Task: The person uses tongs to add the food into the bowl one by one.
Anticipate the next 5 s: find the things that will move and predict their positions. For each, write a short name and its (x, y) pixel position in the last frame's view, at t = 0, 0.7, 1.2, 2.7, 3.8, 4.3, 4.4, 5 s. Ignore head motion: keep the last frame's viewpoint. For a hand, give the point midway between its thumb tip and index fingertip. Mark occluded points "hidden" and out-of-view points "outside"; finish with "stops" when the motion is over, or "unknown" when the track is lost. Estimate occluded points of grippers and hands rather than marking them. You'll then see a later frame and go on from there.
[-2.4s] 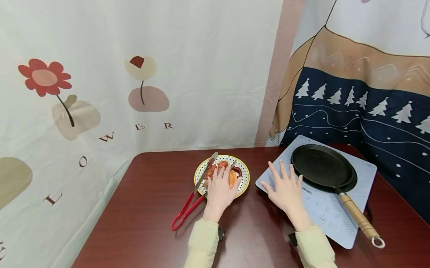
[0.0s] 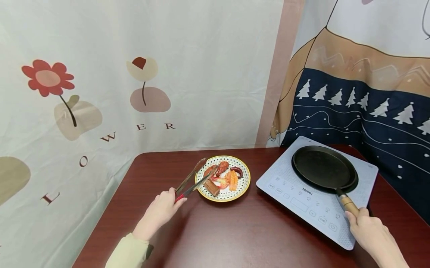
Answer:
metal tongs with red handles: (187, 188) (185, 184) (186, 183) (199, 177) (255, 169) (276, 167) (278, 167) (285, 168)
reddish-brown chicken wing: (210, 170) (209, 170) (209, 169) (221, 158) (282, 149) (303, 149) (306, 149) (310, 152)
left hand: (173, 201) (171, 197) (173, 197) (183, 189) (240, 179) (262, 176) (265, 176) (274, 176)

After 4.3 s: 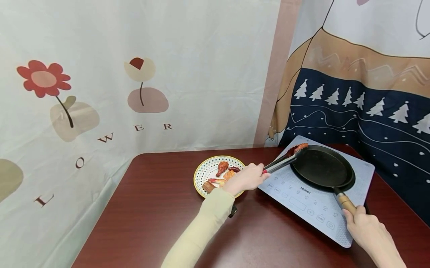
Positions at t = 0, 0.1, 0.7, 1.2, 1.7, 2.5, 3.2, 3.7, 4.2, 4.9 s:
metal tongs with red handles: (274, 166) (277, 166) (284, 167) (284, 166) (281, 164) (266, 168) (232, 177) (209, 183) (204, 185) (205, 186)
left hand: (261, 176) (264, 175) (273, 176) (273, 175) (269, 174) (253, 179) (218, 188) (196, 194) (191, 197) (191, 199)

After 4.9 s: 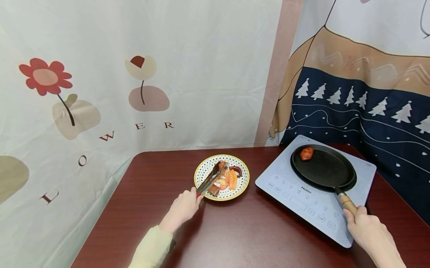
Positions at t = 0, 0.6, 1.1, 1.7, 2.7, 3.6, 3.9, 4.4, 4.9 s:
metal tongs with red handles: (206, 185) (204, 182) (206, 178) (224, 171) (268, 168) (292, 169) (299, 167) (304, 163) (306, 162)
reddish-brown chicken drumstick: (222, 166) (220, 164) (222, 160) (241, 153) (288, 153) (312, 158) (317, 157) (321, 153) (322, 155)
left hand: (192, 198) (191, 195) (192, 191) (211, 183) (254, 178) (280, 180) (286, 178) (292, 173) (295, 171)

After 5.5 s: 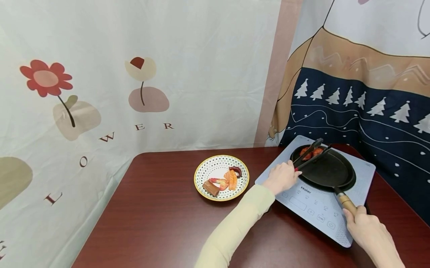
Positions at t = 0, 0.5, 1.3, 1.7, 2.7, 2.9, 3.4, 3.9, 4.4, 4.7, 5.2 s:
metal tongs with red handles: (302, 162) (295, 167) (279, 178) (269, 185) (231, 196) (224, 199) (216, 204) (215, 201) (211, 197) (211, 196) (210, 193)
orange salmon piece: (231, 179) (231, 179) (231, 179) (231, 179) (231, 179) (231, 179) (231, 179) (230, 176) (226, 173) stops
left hand: (290, 172) (283, 179) (268, 188) (257, 195) (221, 206) (214, 210) (205, 218) (203, 215) (200, 211) (199, 211) (199, 207)

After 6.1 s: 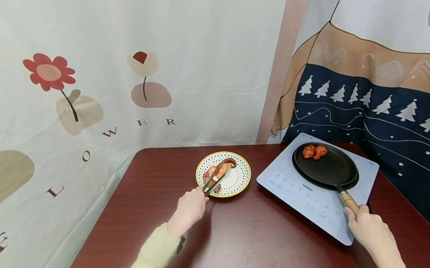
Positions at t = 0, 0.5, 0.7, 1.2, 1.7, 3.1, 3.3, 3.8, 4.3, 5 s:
metal tongs with red handles: (210, 185) (209, 187) (210, 187) (208, 185) (221, 178) (293, 173) (300, 174) (306, 175) (304, 176) (299, 180)
orange salmon piece: (224, 170) (225, 170) (226, 170) (226, 164) (241, 157) (315, 160) (321, 164) stops
left hand: (197, 199) (196, 200) (196, 201) (195, 199) (209, 189) (280, 184) (286, 186) (294, 185) (292, 187) (285, 192)

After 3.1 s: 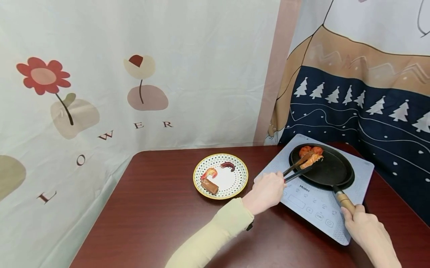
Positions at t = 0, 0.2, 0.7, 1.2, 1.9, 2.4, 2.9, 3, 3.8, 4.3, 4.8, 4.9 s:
metal tongs with red handles: (290, 174) (297, 175) (302, 175) (301, 176) (296, 181) (305, 177) (308, 174) (307, 175) (288, 179) (254, 181) (222, 180) (216, 182)
orange salmon piece: (312, 161) (317, 164) (321, 164) (318, 166) (319, 166) (327, 161) (331, 159) stops
left hand: (277, 185) (283, 187) (291, 186) (289, 188) (283, 193) (294, 188) (299, 185) (298, 186) (273, 191) (239, 195) (207, 193) (202, 193)

